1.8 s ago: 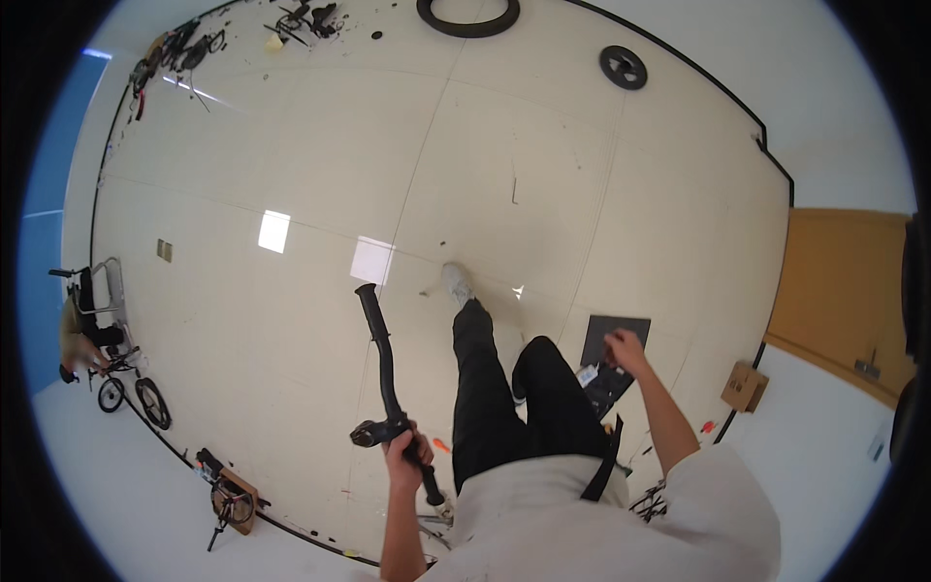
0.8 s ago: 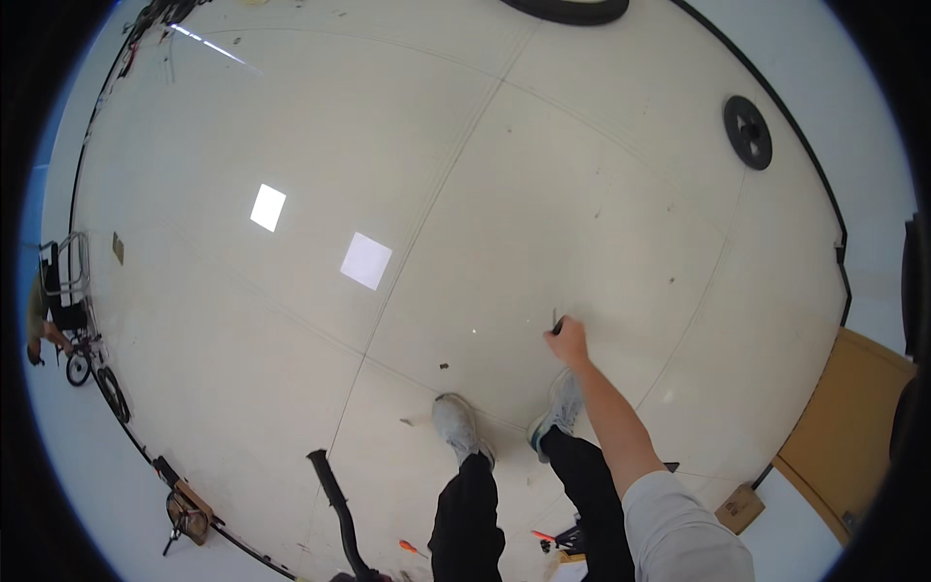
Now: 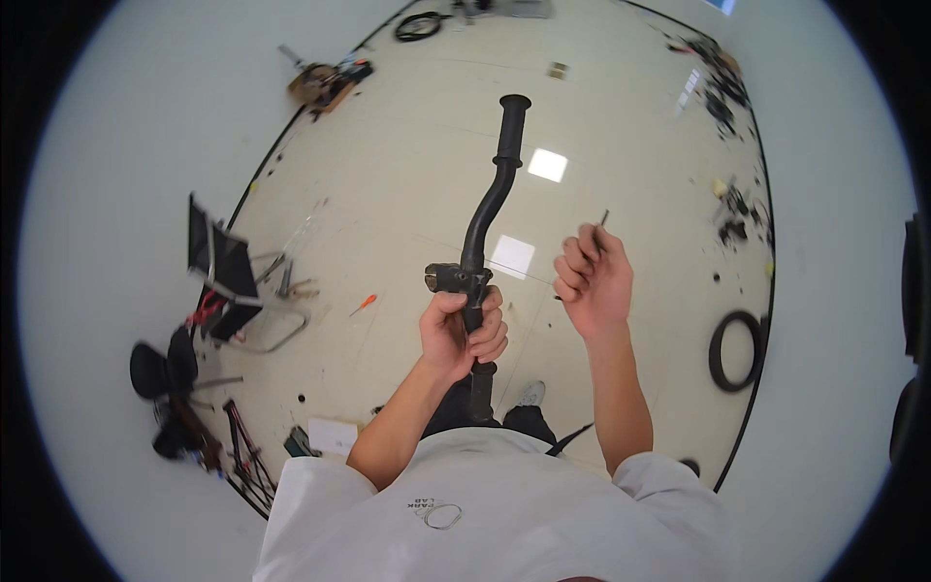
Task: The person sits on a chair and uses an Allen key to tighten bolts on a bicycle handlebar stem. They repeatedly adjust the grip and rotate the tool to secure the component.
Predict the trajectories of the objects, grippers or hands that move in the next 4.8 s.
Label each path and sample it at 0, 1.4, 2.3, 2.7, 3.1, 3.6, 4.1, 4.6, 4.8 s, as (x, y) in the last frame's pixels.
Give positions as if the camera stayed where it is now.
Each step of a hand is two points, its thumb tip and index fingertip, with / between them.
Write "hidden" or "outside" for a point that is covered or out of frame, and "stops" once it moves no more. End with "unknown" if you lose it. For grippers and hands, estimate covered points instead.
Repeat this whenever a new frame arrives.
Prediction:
black bicycle handlebar with stem: (473, 274) (175, 394) (137, 340) (133, 320) (145, 306) (160, 323) (185, 330) (165, 342) (158, 346)
black L-shaped Allen key: (589, 247) (143, 376) (117, 317) (121, 294) (138, 304) (158, 315) (178, 325) (152, 348) (148, 357)
left hand: (459, 290)/(481, 311) (179, 394)/(177, 394) (137, 350)/(137, 344) (131, 326)/(133, 321) (142, 313)/(143, 313) (155, 327)/(159, 326) (181, 334)/(184, 335) (163, 344)/(166, 349) (157, 348)/(160, 352)
right hand: (594, 232)/(593, 261) (164, 384)/(167, 379) (132, 318)/(134, 322) (137, 298)/(138, 305) (152, 289)/(149, 296) (173, 320)/(168, 325) (191, 329)/(187, 334) (161, 347)/(162, 350) (152, 355)/(155, 357)

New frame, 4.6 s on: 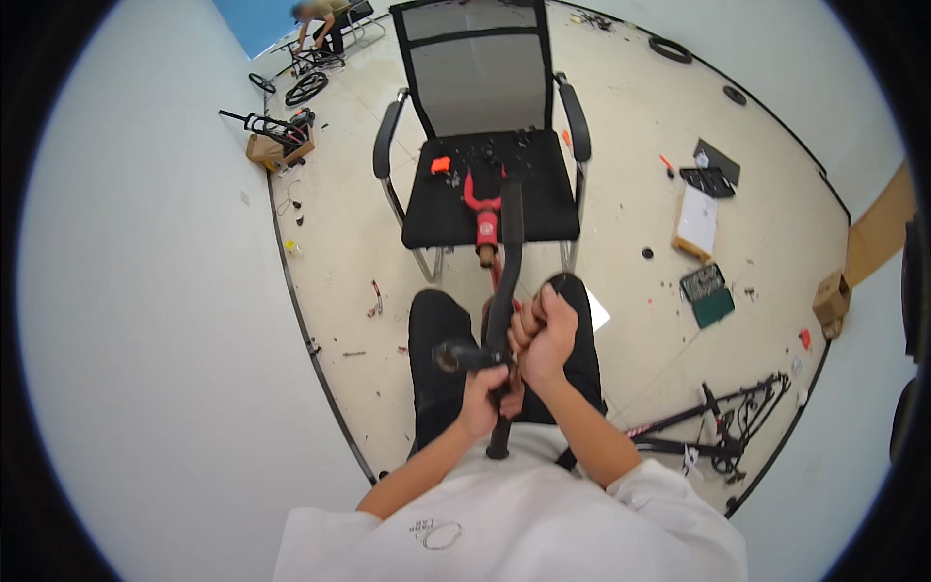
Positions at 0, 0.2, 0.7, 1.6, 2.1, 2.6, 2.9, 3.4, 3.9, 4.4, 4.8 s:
black bicycle handlebar with stem: (495, 352) (505, 372) (502, 434) (491, 430) (495, 427) (496, 428) (498, 422) (507, 424) (523, 436) (496, 430) (493, 434)
black L-shaped Allen key: (554, 295) (577, 333) (565, 431) (552, 407) (558, 397) (554, 402) (559, 393) (567, 380) (556, 399) (547, 415) (555, 402)
left hand: (499, 368)/(510, 380) (504, 388)/(515, 400) (494, 460)/(514, 454) (483, 448)/(505, 448) (488, 445)/(509, 445) (490, 443)/(510, 445) (493, 438)/(510, 440) (507, 443)/(517, 441) (531, 454)/(530, 448) (492, 446)/(511, 444) (489, 452)/(506, 449)
right hand: (552, 286)/(546, 323) (579, 319)/(567, 354) (582, 413)/(561, 433) (585, 371)/(560, 401) (587, 360)/(568, 398) (585, 366)/(565, 401) (563, 419)/(544, 424) (592, 354)/(570, 393) (585, 349)/(572, 392) (570, 355)/(547, 381) (592, 345)/(585, 391)

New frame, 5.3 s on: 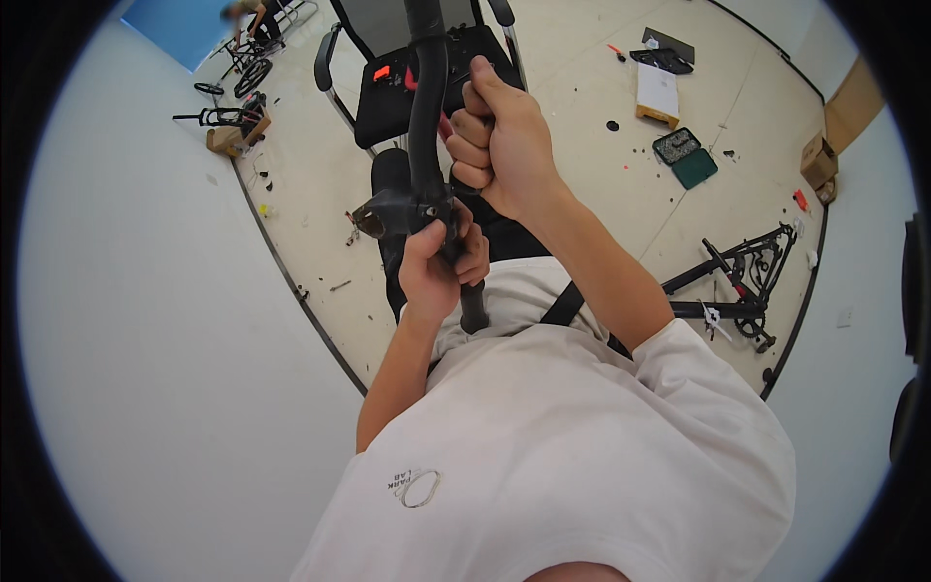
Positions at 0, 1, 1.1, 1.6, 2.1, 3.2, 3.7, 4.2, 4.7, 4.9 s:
black bicycle handlebar with stem: (432, 208) (401, 208) (396, 210) (410, 209) (397, 212) (393, 207) (412, 208) (424, 207) (448, 204) (437, 208)
black L-shaped Allen key: (478, 148) (452, 153) (448, 158) (467, 176) (451, 205) (427, 197) (430, 206) (451, 199) (467, 201) (470, 222)
left hand: (436, 226)/(461, 232) (400, 225)/(435, 235) (395, 226)/(432, 237) (401, 229)/(439, 243) (394, 231)/(432, 241) (376, 221)/(427, 234) (384, 213)/(442, 235) (395, 210)/(451, 236) (422, 213)/(475, 235) (413, 214)/(466, 230)
right hand: (483, 60)/(495, 116) (453, 92)/(449, 112) (443, 113)/(447, 105) (456, 188)/(475, 143) (453, 211)/(475, 224) (433, 206)/(448, 221) (435, 212)/(453, 219) (454, 207)/(491, 180) (469, 208)/(502, 197) (473, 217)/(499, 215)

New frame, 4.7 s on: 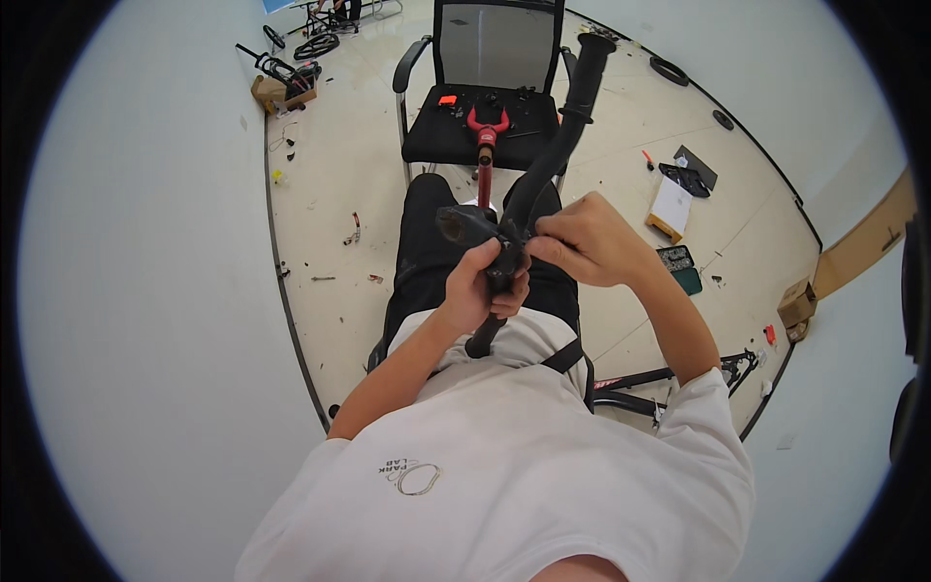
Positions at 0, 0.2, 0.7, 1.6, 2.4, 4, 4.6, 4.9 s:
black L-shaped Allen key: (529, 243) (522, 261) (528, 256) (538, 248) hidden (565, 246) (541, 253) (530, 250)
left hand: (487, 238)/(518, 274) (479, 235)/(514, 267) (480, 235)/(512, 281) (493, 243)/(523, 286) (490, 242)/(543, 269) (521, 237)/(523, 283) (506, 238)/(513, 284) (499, 235)/(507, 279)
right hand: (532, 249)/(556, 251) (531, 257)/(544, 265) (527, 259)/(531, 274) (535, 257)/(553, 255) (537, 287)/(565, 287) (553, 271)/(592, 250) (529, 262)/(556, 264) (516, 259)/(537, 264)

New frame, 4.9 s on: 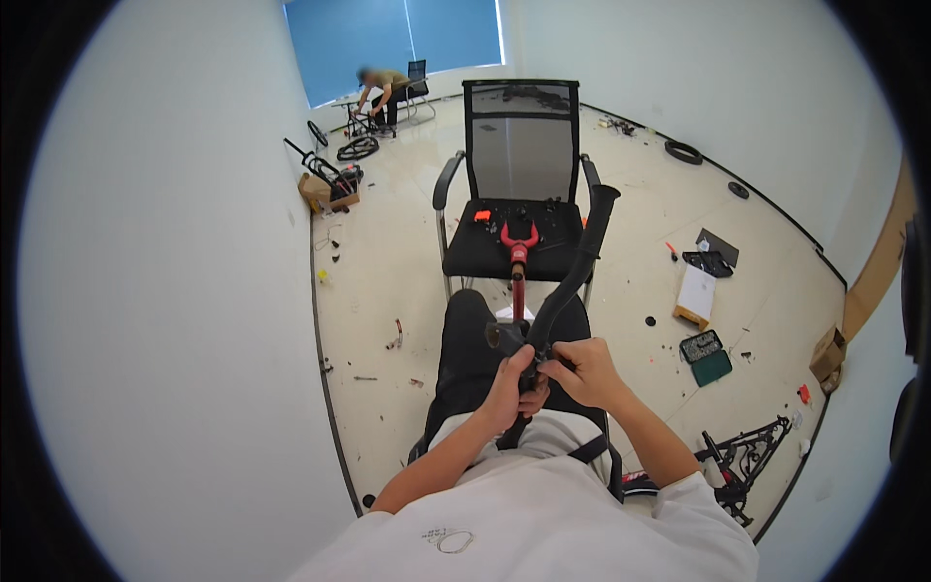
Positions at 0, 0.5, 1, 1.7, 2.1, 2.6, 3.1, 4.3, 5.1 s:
black bicycle handlebar with stem: (532, 349) (521, 345) (523, 347) (521, 346) (518, 342) (509, 341) (519, 338) stops
black L-shaped Allen key: (554, 358) (542, 355) (541, 354) (540, 352) (536, 349) (535, 362) (539, 361) (533, 348) (537, 365)
left hand: (528, 346)/(535, 383) (519, 344)/(529, 379) (513, 342)/(526, 378) (517, 343)/(529, 378) (502, 335)/(525, 377) (488, 325)/(523, 363) (502, 327)/(530, 366) (504, 340)/(529, 375) (495, 331)/(529, 366)
right hand: (542, 366)/(561, 369) (530, 362)/(556, 359) (526, 356)/(538, 370) (530, 357)/(551, 359) (530, 355)/(554, 353) (531, 369)/(557, 368) (531, 369)/(555, 355) (532, 353)/(536, 375) (529, 370)/(544, 364)

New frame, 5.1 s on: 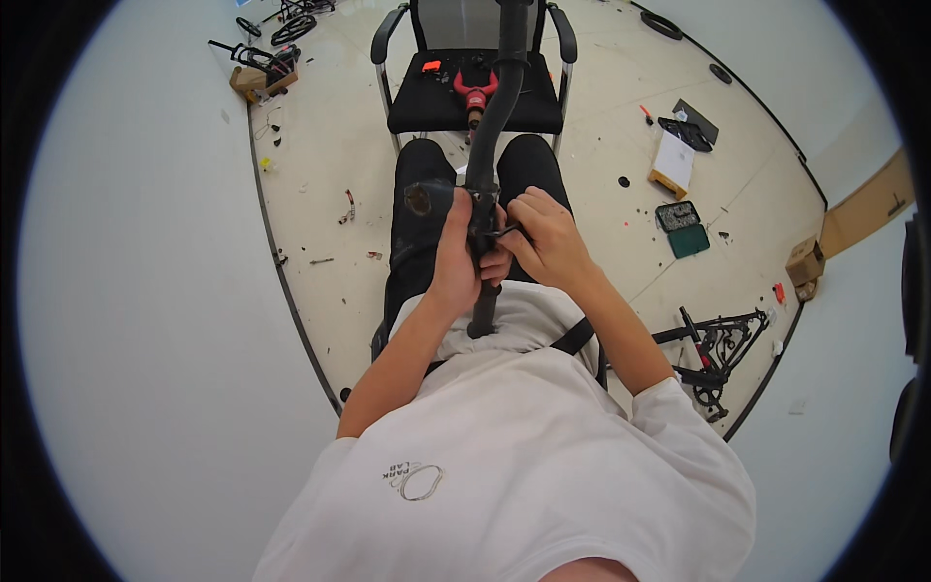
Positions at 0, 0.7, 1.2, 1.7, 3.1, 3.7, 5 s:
black bicycle handlebar with stem: (480, 202) (498, 204) (497, 203) (491, 204) (497, 206) (502, 205) (480, 213)
black L-shaped Allen key: (506, 230) (517, 213) (517, 222) (516, 230) (524, 221) (522, 215) (498, 241)
left hand: (449, 189)/(496, 231) (472, 194)/(507, 248) (467, 193)/(509, 238) (465, 192)/(508, 232) (473, 194)/(512, 239) (477, 193)/(514, 238) (449, 198)/(494, 236)
right hand: (496, 237)/(515, 228) (508, 225)/(514, 198) (512, 248)/(522, 217) (514, 252)/(528, 233) (517, 244)/(545, 227) (523, 244)/(543, 220) (493, 239)/(502, 262)

